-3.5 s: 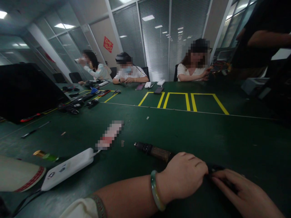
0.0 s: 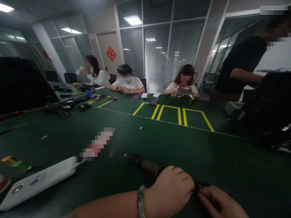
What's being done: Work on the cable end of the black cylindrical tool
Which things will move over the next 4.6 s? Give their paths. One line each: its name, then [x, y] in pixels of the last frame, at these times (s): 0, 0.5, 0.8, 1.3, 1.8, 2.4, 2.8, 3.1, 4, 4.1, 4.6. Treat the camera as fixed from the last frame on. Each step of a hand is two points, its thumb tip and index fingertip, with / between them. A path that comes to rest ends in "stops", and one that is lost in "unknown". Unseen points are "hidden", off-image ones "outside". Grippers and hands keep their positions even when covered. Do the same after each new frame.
left hand: [195, 193]/[193, 190] [194, 192]/[194, 191] [194, 192]/[193, 190] [193, 192]/[194, 191] [193, 193]/[196, 192] [194, 187]/[199, 188] [190, 185]/[196, 183] [189, 182]/[192, 181] [192, 186]/[193, 184] [192, 187]/[194, 185] [194, 188]/[196, 187]

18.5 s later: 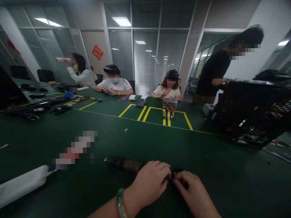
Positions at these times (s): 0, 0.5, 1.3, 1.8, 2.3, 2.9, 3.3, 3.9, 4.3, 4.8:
left hand: [167, 180]/[171, 178] [165, 179]/[171, 177] [166, 179]/[170, 178] [166, 179]/[170, 179] [166, 179]/[171, 180] [166, 180]/[171, 179] [165, 179]/[170, 180] [165, 179]/[170, 178] [166, 179]/[170, 179] [170, 186]/[171, 183]

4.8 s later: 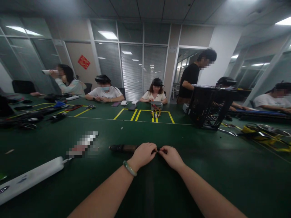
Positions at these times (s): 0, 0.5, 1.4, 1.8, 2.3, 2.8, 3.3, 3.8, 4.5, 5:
left hand: [155, 153]/[156, 151] [155, 154]/[156, 153] [157, 146]/[157, 145] stops
right hand: [160, 151]/[160, 153] [160, 152]/[160, 154] [160, 145]/[159, 147] stops

